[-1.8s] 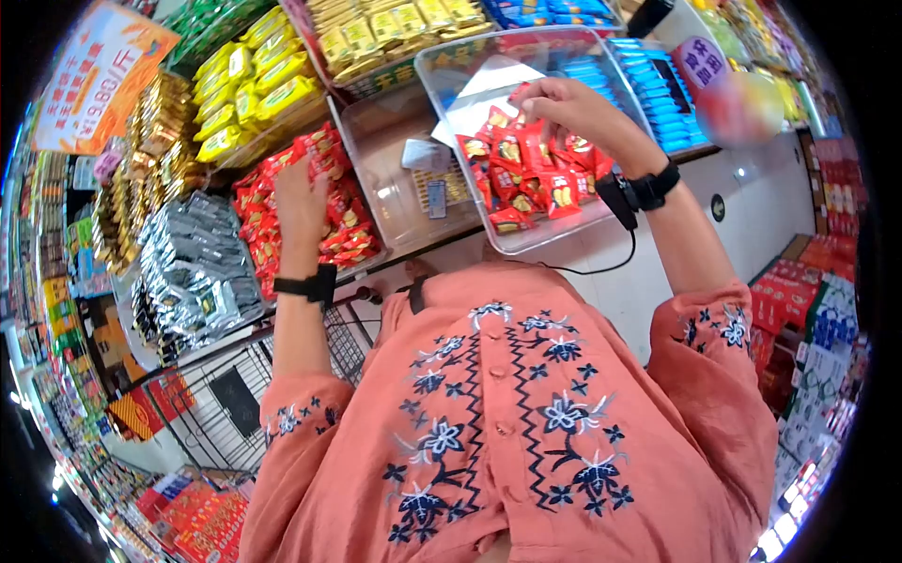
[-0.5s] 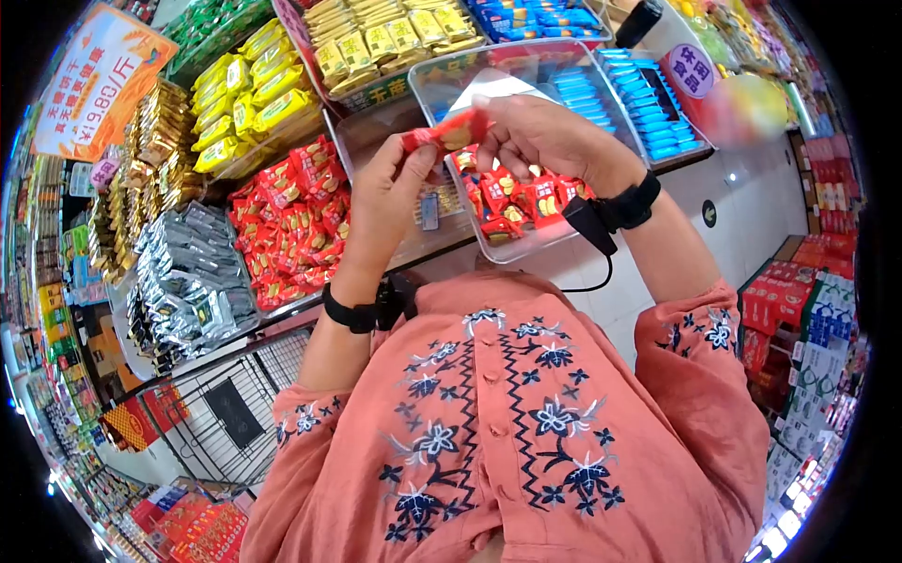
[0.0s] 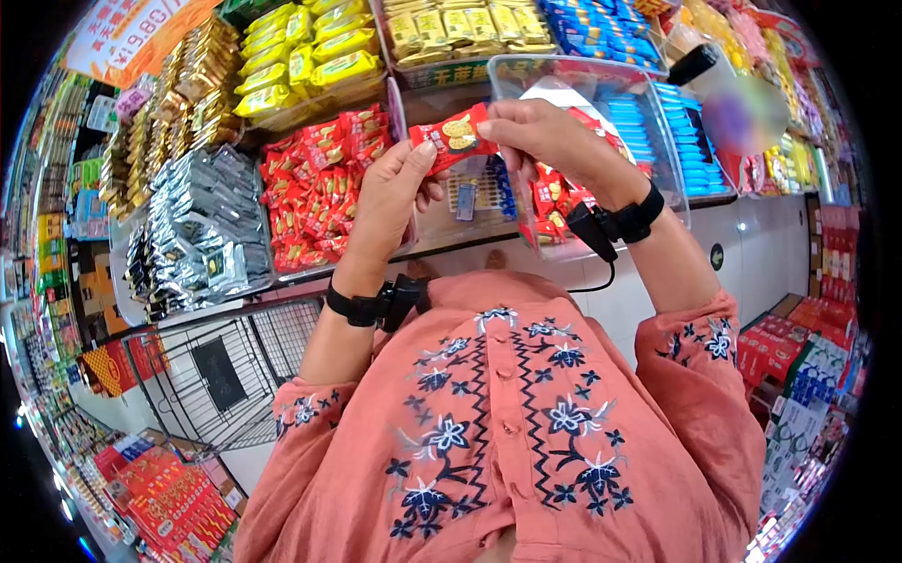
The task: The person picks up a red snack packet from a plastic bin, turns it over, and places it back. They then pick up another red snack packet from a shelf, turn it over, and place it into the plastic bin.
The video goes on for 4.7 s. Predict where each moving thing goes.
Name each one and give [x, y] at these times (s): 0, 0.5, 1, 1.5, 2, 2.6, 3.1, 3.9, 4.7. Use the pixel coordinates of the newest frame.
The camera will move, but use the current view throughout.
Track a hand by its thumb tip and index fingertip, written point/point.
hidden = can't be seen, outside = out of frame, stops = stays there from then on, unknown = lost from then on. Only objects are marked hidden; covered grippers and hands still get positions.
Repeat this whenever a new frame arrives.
red snack packet: [452, 137] [278, 187] hidden hidden hidden hidden hidden hidden hidden
red snack packet: hidden hidden hidden hidden hidden hidden [548, 153] [455, 162] [291, 169]
left hand: [426, 144]/[442, 155] [306, 176]/[305, 191] [317, 169]/[306, 172] [385, 137]/[378, 130] [448, 150]/[440, 142] [495, 153]/[493, 146] [482, 162]/[481, 159] [446, 155]/[450, 152] [285, 171]/[270, 168]
right hand: [483, 129]/[491, 147] [485, 115]/[482, 128] [529, 113]/[520, 122] [558, 147]/[550, 136] [555, 169]/[551, 149] [571, 160]/[561, 144] [559, 177]/[560, 168] [473, 155]/[467, 169] [422, 142]/[419, 151]

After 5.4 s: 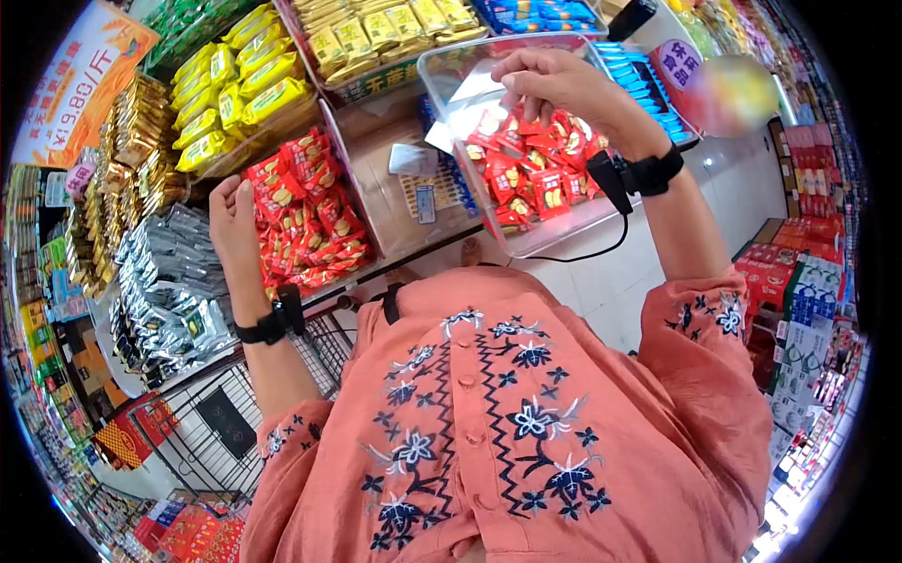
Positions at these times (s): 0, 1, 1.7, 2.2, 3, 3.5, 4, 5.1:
red snack packet: hidden [542, 150] [463, 196] [282, 202] [297, 198] hidden hidden hidden
red snack packet: hidden hidden hidden hidden hidden [525, 99] [505, 117] [476, 102]
left hand: [243, 184]/[238, 179] [452, 154]/[454, 148] [459, 182]/[456, 175] [275, 222]/[277, 221] [277, 182]/[273, 181] [393, 133]/[389, 131] [422, 138]/[419, 134] [458, 132]/[460, 134]
right hand: [510, 81]/[498, 82] [558, 133]/[555, 131] [445, 159]/[452, 159] [444, 115]/[447, 124] [524, 90]/[521, 93] [535, 101]/[533, 81] [518, 124]/[501, 104] [508, 100]/[502, 112]

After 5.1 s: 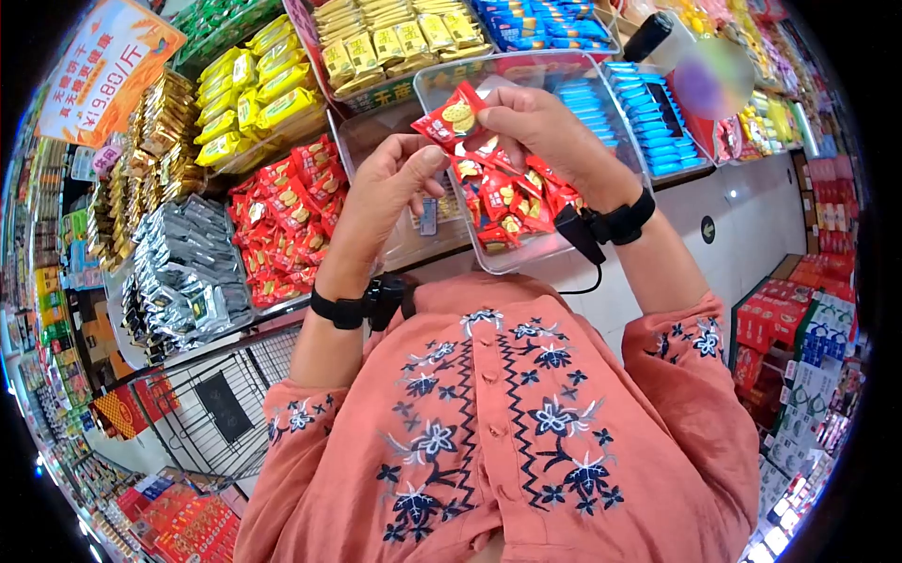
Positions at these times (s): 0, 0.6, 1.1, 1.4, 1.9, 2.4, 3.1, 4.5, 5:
red snack packet: [454, 118] [376, 166] [346, 231] [318, 208] [326, 197] hidden hidden hidden hidden
red snack packet: hidden hidden hidden hidden hidden hidden [511, 156] [350, 192] [324, 206]
left hand: [431, 147]/[439, 150] [353, 182]/[357, 185] [324, 241]/[331, 240] [297, 219]/[299, 217] [307, 207]/[293, 203] [335, 173]/[343, 173] [381, 176]/[388, 178] [327, 196]/[336, 186] [288, 207]/[309, 200]
right hand: [484, 116]/[481, 129] [398, 162]/[403, 174] [359, 227]/[366, 232] [357, 232]/[363, 231] [360, 240]/[365, 240] [510, 101]/[507, 97] [513, 149]/[511, 129] [386, 187]/[370, 157] [348, 199]/[342, 182]

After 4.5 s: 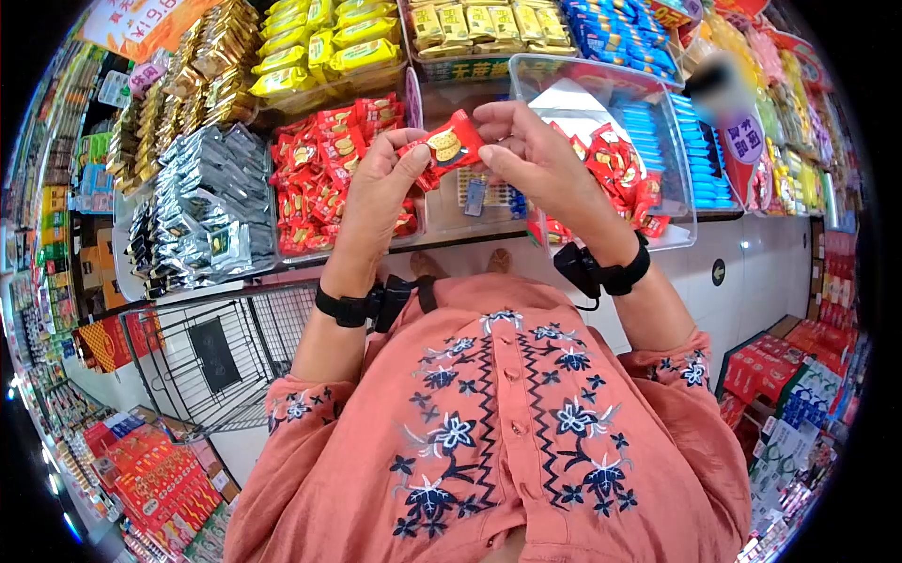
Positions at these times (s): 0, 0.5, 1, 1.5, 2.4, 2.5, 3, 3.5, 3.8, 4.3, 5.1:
red snack packet: [447, 146] [410, 155] [348, 183] [348, 174] hidden hidden hidden hidden hidden hidden hidden
red snack packet: hidden hidden hidden hidden [536, 157] [536, 157] [525, 156] [578, 158] [552, 178] [483, 164] [416, 153]
left hand: [424, 144]/[427, 138] [370, 147]/[391, 146] [334, 189]/[334, 187] [336, 177]/[329, 169] [427, 135]/[418, 124] [451, 139]/[443, 128] [472, 154]/[464, 145] [503, 156]/[499, 148] [534, 159]/[532, 159] [440, 148]/[446, 155] [372, 143]/[380, 146]
right hand: [491, 150]/[476, 118] [440, 154]/[432, 136] [408, 199]/[408, 179] [419, 198]/[420, 185] [580, 127]/[580, 126] [572, 139]/[574, 138] [547, 188]/[533, 180] [601, 143]/[600, 147] [578, 151]/[575, 157] [517, 146]/[510, 151] [432, 131]/[428, 132]

